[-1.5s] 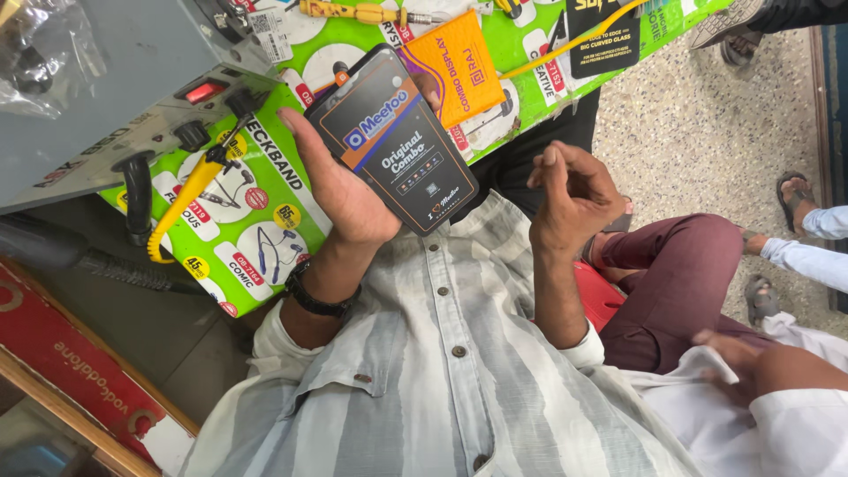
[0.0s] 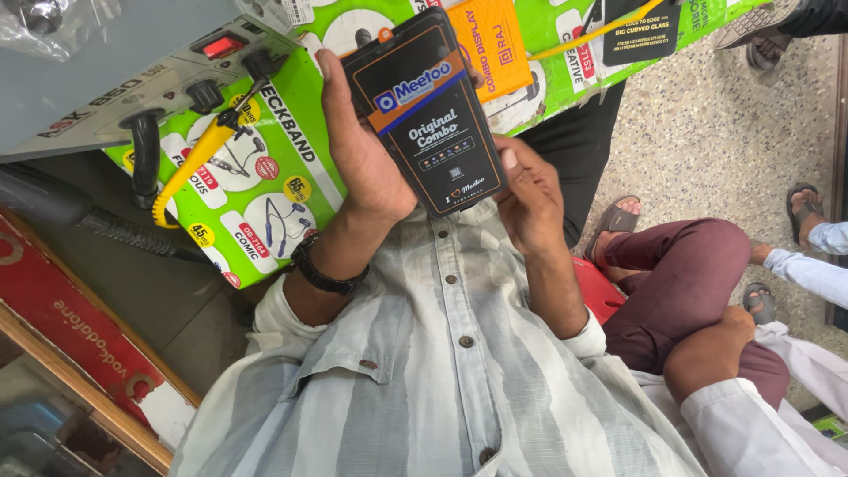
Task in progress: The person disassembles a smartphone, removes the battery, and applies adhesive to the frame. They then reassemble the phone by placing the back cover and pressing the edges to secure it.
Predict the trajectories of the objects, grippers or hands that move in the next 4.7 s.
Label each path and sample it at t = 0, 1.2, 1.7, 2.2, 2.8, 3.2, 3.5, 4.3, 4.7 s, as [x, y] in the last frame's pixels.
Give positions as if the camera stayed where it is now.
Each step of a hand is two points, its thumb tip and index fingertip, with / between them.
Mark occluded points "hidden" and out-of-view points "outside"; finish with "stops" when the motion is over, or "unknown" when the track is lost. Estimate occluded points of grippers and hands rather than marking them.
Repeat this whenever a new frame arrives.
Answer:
black smartphone with open back: [427, 115] [438, 130] [449, 144] [444, 104] [434, 167] [436, 179] [444, 177] [450, 196] [445, 191]
left hand: [315, 62]/[424, 42] [336, 62]/[454, 50] [360, 81]/[431, 88] [420, 108]/[430, 34] [329, 165]/[358, 135] [344, 189]/[367, 155] [366, 196]/[382, 161] [441, 228]/[442, 187] [438, 220]/[434, 184]
right hand: [515, 158]/[484, 146] [529, 181]/[443, 185] [508, 221]/[439, 187] [458, 189]/[513, 94] [524, 212]/[523, 172] [518, 209]/[511, 179] [503, 201]/[504, 173] [482, 210]/[485, 190] [467, 211]/[479, 190]

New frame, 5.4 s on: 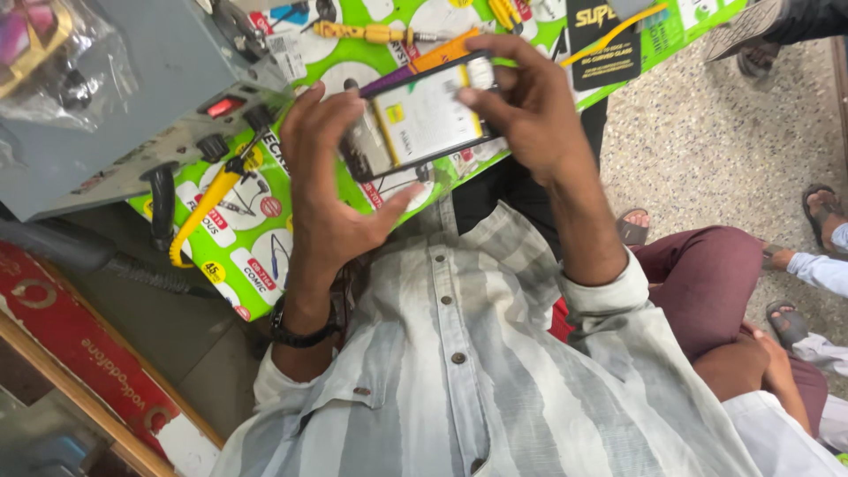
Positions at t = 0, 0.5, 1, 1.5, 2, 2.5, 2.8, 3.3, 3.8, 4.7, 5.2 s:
black smartphone with open back: [424, 117] [415, 114] [401, 140] [408, 155] [407, 151] [397, 151] [394, 145] [427, 140] stops
yellow adhesive tube: hidden outside outside [633, 72] [604, 104] [474, 123] [405, 123] [442, 89] [393, 164] [359, 215] [364, 218]
left hand: [413, 185]/[356, 109] [414, 173]/[377, 91] [396, 195]/[340, 89] [382, 205]/[374, 110] [383, 206]/[355, 106] [377, 199]/[309, 105] [384, 194]/[297, 106] [367, 186]/[294, 121] [365, 162]/[329, 134] [321, 190]/[291, 162] [327, 191]/[296, 164]
right hand: [461, 98]/[470, 44] outside outside [603, 63]/[602, 25] [572, 84]/[564, 62] [422, 115]/[420, 93] [395, 108]/[360, 87] [398, 89]/[416, 38] [364, 184]/[368, 116] [482, 86]/[507, 68] [478, 90]/[515, 66]

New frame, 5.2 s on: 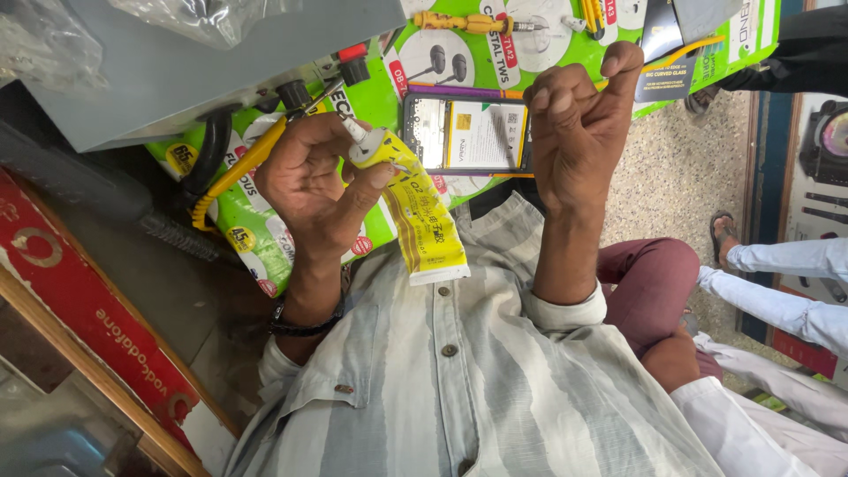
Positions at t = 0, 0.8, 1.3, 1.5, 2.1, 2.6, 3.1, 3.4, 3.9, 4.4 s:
yellow adhesive tube: [416, 204] [418, 204] [423, 196] [432, 183] [510, 104] [455, 120] [440, 142] [447, 151] [442, 141] [443, 138]
left hand: [382, 167]/[351, 128] [387, 168]/[354, 127] [393, 160]/[364, 118] [407, 153]/[375, 115] [474, 207]/[468, 147] [447, 175]/[417, 98] [425, 163]/[428, 141] [431, 171]/[431, 147] [437, 158]/[424, 176] [434, 153]/[425, 125]
right hand: [562, 91]/[602, 75] outside [598, 46]/[678, 13] [502, 144]/[545, 101] [495, 156]/[487, 146] [453, 168]/[510, 146] [444, 195]/[474, 171] [448, 185]/[468, 165] [454, 175]/[484, 122] [450, 158]/[453, 150]

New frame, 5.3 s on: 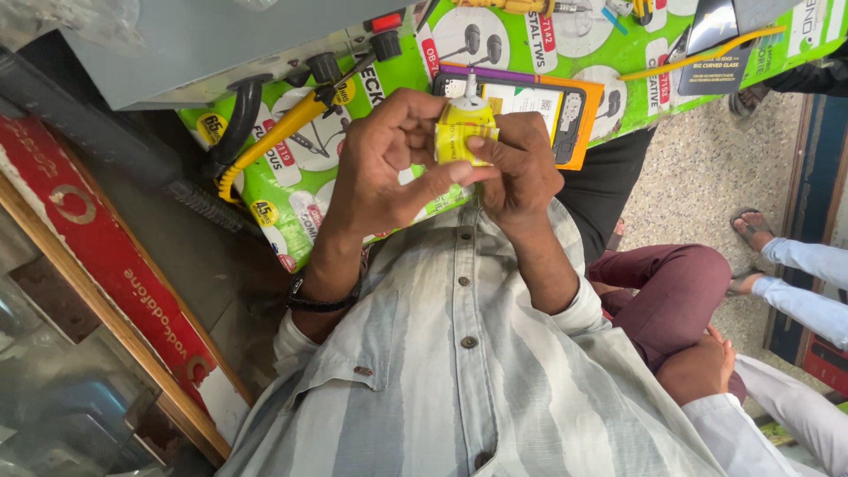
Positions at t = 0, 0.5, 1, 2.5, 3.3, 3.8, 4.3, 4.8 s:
black smartphone with open back: [514, 109] [514, 109] [514, 109] [471, 125] [452, 126] [452, 128] [460, 130] [469, 128]
yellow adhesive tube: [465, 131] [463, 125] [464, 116] [510, 74] [457, 75] [458, 78] [478, 78] [496, 78]
left hand: [459, 168]/[445, 118] [453, 139]/[441, 128] [459, 135]/[431, 133] [458, 178]/[416, 51] [455, 168]/[406, 52] [457, 169]/[410, 52] [459, 170]/[415, 55] [460, 169]/[415, 61]
right hand: [453, 165]/[480, 140] [443, 165]/[478, 137] [489, 139]/[461, 96] [497, 81]/[507, 57] [449, 83]/[457, 56] [456, 84]/[463, 56] [470, 80]/[482, 59] [494, 82]/[504, 56]

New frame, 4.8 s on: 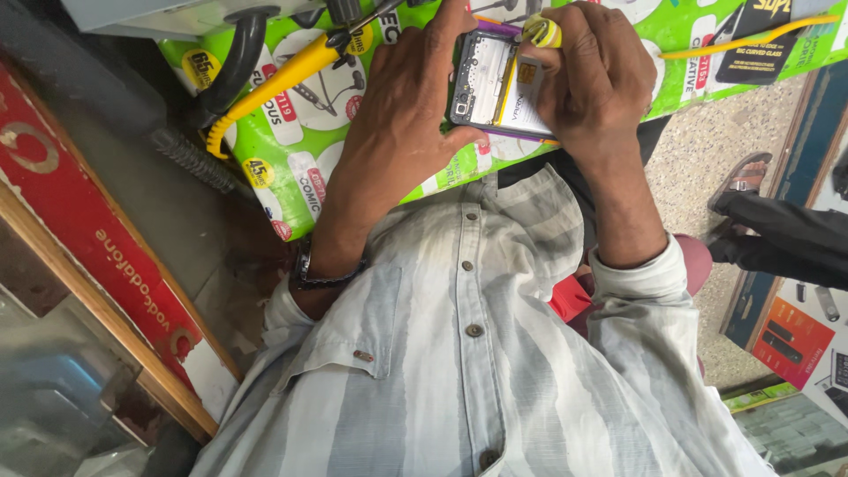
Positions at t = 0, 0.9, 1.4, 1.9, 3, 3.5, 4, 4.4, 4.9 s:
black smartphone with open back: [517, 89] [529, 88] [540, 94] [539, 95] [541, 102] [539, 107] [534, 103] [522, 87] [501, 91]
yellow adhesive tube: [541, 33] [591, 43] [620, 59] hidden [632, 116] [629, 135] [712, 141] [621, 75] [499, 47]
left hand: [481, 137]/outside [481, 140]/[463, 6] [484, 146]/[475, 18] [485, 147]/[468, 27] [485, 138]/[463, 47] [482, 142]/[460, 73] [483, 138]/[455, 67] [468, 143]/[435, 35] [466, 141]/[432, 30]
right hand: [536, 38]/[556, 7] [598, 57]/[616, 8] [623, 67]/[642, 36] [668, 89]/[650, 68] [647, 130]/[655, 115] [625, 146]/[651, 114] [740, 144]/[727, 135] [603, 79]/[616, 67] [498, 55]/[516, 19]

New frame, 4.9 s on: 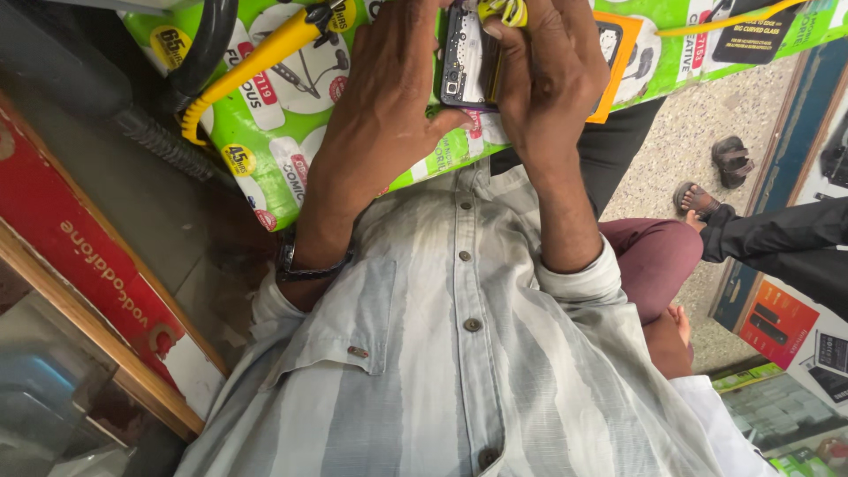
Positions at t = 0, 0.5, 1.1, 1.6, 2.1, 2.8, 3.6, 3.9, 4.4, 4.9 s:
black smartphone with open back: [504, 61] [506, 63] [521, 63] [529, 51] [531, 56] [531, 60] [534, 66] stops
yellow adhesive tube: [504, 11] [496, 19] [486, 44] [477, 70] [476, 92] [487, 100] [519, 103] [529, 106] [551, 107] [534, 104]
left hand: [465, 116]/outside [466, 112]/outside [457, 112]/[427, 3] [455, 110]/[429, 6] [459, 111]/[432, 21] [447, 108]/[429, 21] [454, 110]/[435, 29] [451, 108]/[433, 31] [453, 107]/[436, 31] [452, 108]/[438, 27]
right hand: [501, 21]/outside [505, 31]/outside [499, 60]/[504, 10] [488, 77]/[491, 40] [487, 94]/[490, 63] [493, 99]/[496, 73] [536, 112]/[533, 79] [546, 118]/[542, 85] [551, 107]/[563, 82] [547, 112]/[550, 82]

